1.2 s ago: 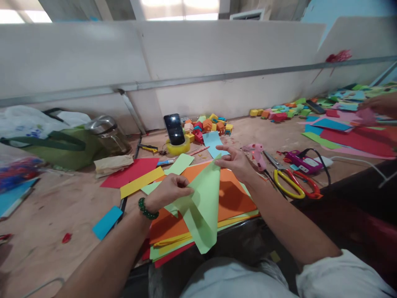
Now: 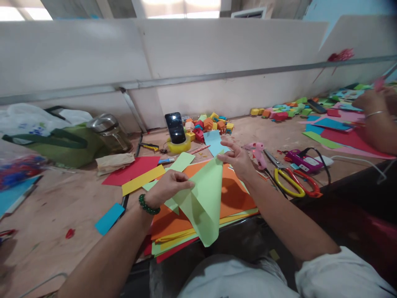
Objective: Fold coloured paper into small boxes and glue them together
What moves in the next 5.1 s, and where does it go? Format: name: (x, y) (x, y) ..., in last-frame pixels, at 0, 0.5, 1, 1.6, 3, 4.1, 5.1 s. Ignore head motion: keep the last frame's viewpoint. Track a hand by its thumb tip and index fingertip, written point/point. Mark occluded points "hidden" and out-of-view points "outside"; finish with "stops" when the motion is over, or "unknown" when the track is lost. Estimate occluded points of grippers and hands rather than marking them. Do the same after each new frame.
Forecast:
light green paper sheet: (203, 199) (203, 197) (202, 199) (206, 201) (207, 200) (206, 200) (203, 189)
left hand: (198, 185)/(190, 190) (199, 184)/(190, 190) (198, 184)/(190, 190) (201, 187)/(192, 191) (199, 189)/(192, 193) (198, 189)/(192, 194) (198, 179)/(192, 180)
right hand: (216, 156)/(220, 143) (216, 155)/(220, 143) (216, 156)/(220, 143) (220, 151)/(221, 141) (215, 173)/(218, 180) (226, 185)/(216, 188) (232, 186)/(215, 184)

